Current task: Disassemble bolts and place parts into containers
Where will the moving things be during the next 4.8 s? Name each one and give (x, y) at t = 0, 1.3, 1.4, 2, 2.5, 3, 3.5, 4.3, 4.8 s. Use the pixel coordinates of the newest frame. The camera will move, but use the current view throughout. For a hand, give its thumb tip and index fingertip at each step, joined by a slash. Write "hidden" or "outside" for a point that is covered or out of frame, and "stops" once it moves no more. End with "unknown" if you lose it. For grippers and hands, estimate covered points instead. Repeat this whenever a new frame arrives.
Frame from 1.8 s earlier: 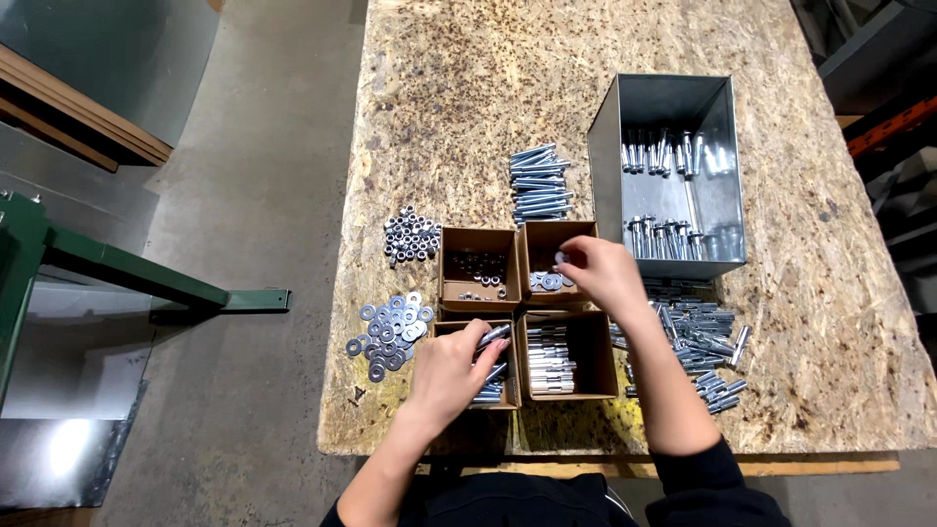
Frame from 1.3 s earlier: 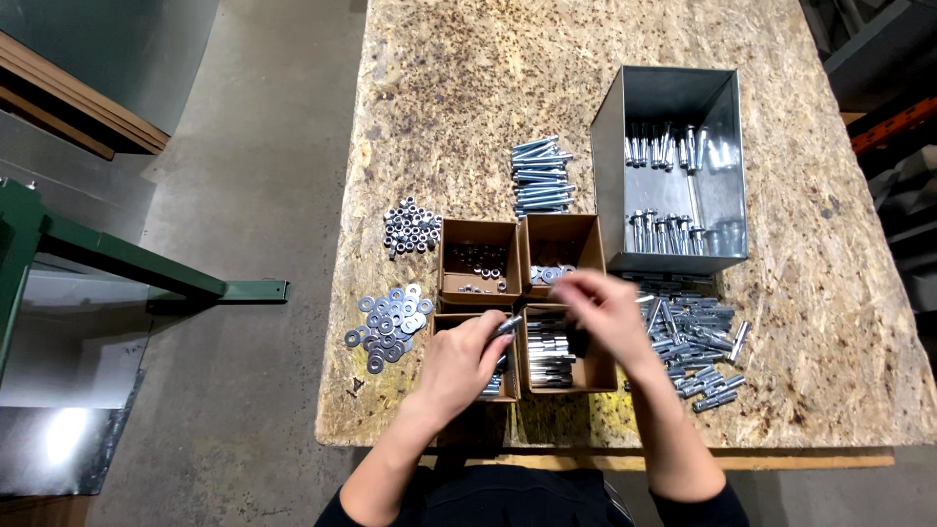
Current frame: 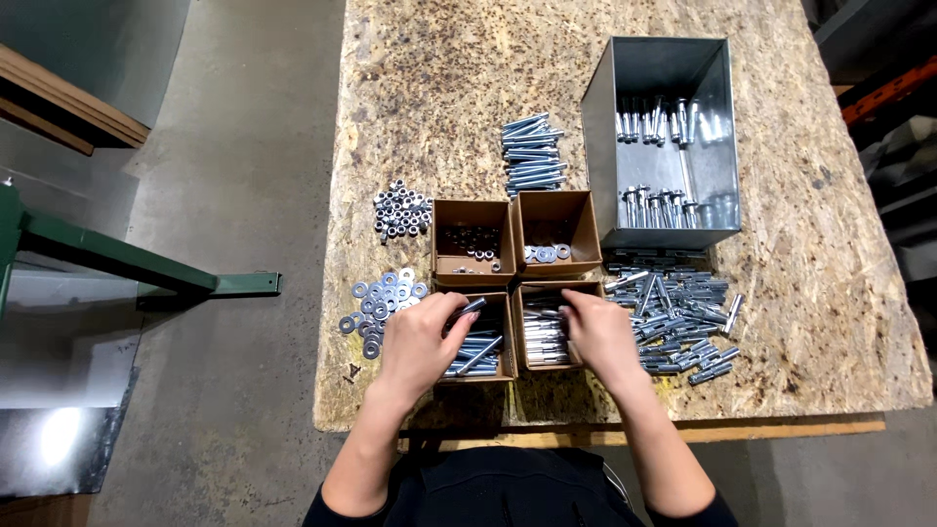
threaded steel bolt: hidden hidden hidden hidden hidden hidden (651, 120) (626, 267) (556, 305)
steel hex nut: hidden hidden hidden hidden hidden hidden hidden (635, 242) (567, 283)
flat steel washer: hidden hidden hidden hidden hidden hidden hidden (633, 247) (566, 289)
silver metal sleeve: hidden hidden hidden hidden hidden hidden hidden (623, 273) (553, 309)
left hand: (471, 315)/(469, 307) (463, 327)/(473, 325) (460, 326)/(471, 323) (487, 305)/(499, 293) (641, 277)/(658, 265) (632, 271)/(639, 256) (595, 278)/(599, 264) (640, 300)/(627, 255) (569, 315)/(548, 314)
right hand: (566, 311)/(562, 302) (630, 329)/(618, 321) (632, 334)/(620, 326) (690, 327)/(678, 321) (766, 187)/(762, 181) (651, 122)/(654, 122) (657, 122)/(654, 124) (628, 268)/(617, 265) (569, 281)/(569, 285)

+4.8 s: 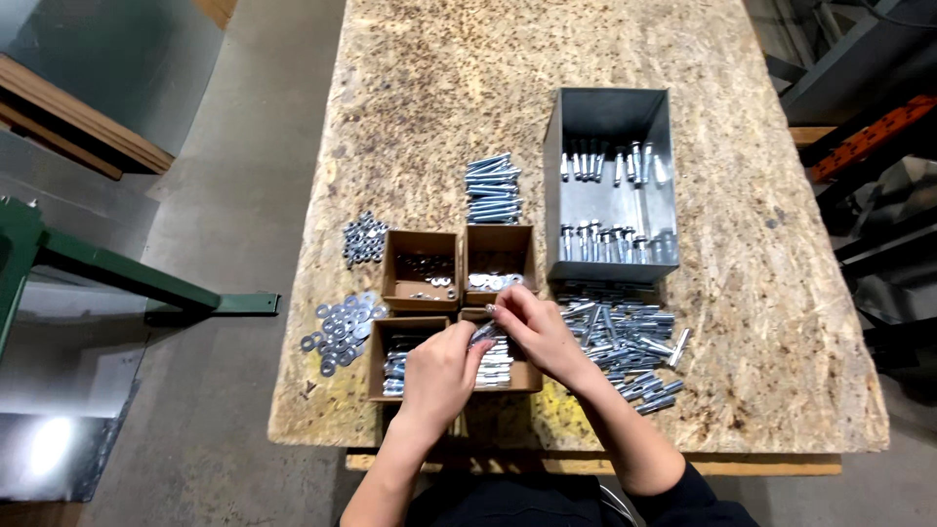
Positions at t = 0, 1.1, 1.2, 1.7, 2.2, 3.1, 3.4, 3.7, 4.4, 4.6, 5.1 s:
threaded steel bolt: (482, 332) (415, 315) (412, 310) (406, 303) (403, 300) (386, 299) (377, 300) (375, 299) (378, 300) (397, 302) (422, 308)
steel hex nut: (493, 312) (424, 303) (420, 302) (414, 290) (412, 291) (396, 289) (388, 289) (391, 287) (396, 289) hidden hidden
flat steel washer: (492, 318) (421, 306) (418, 304) (411, 296) (410, 294) (394, 293) (386, 292) (387, 290) (388, 292) (402, 294) (430, 304)
silver metal sleeve: (479, 335) (409, 318) (406, 313) (400, 305) (399, 300) (383, 300) (373, 301) (371, 300) (371, 302) (385, 304) (419, 309)
left hand: (493, 342)/(477, 340) (428, 322)/(416, 307) (427, 320)/(414, 304) (417, 310)/(404, 296) (418, 307)/(405, 294) (403, 304)/(393, 288) (394, 303)/(386, 289) (394, 302)/(385, 289) (391, 306)/(382, 290) (404, 314)/(401, 290) (430, 318)/(429, 297)
right hand: (493, 310)/(495, 313) (430, 299)/(423, 302) (426, 299)/(420, 296) (416, 288)/(416, 290) (410, 288)/(409, 285) (395, 289)/(393, 284) (389, 290)/(389, 287) (390, 286)/(389, 275) (395, 273)/(394, 267) (393, 309)/(394, 285) (431, 300)/(428, 286)

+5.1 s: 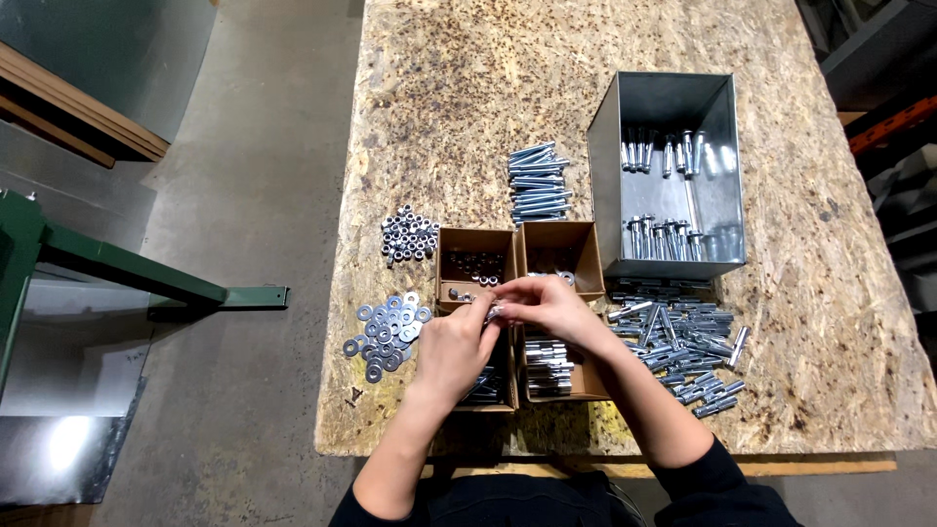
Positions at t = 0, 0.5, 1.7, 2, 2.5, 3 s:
threaded steel bolt: (488, 315) (468, 308) (466, 317) (468, 319) (471, 332) (473, 338)
flat steel washer: (496, 310) (533, 277) hidden hidden hidden hidden
silver metal sleeve: (488, 316) (468, 310) (574, 338) (554, 334) (555, 345) (555, 345)
left hand: (496, 324)/(493, 302) (475, 316)/(470, 304) (479, 325)/(476, 315) (477, 325)/(474, 317) (467, 342)/(474, 327) (469, 347)/(476, 335)
right hand: (500, 306)/(493, 291) (538, 280)/(536, 264) (586, 339)/(583, 329) (559, 346)/(559, 333) (603, 341)/(593, 329) (580, 360)/(578, 342)

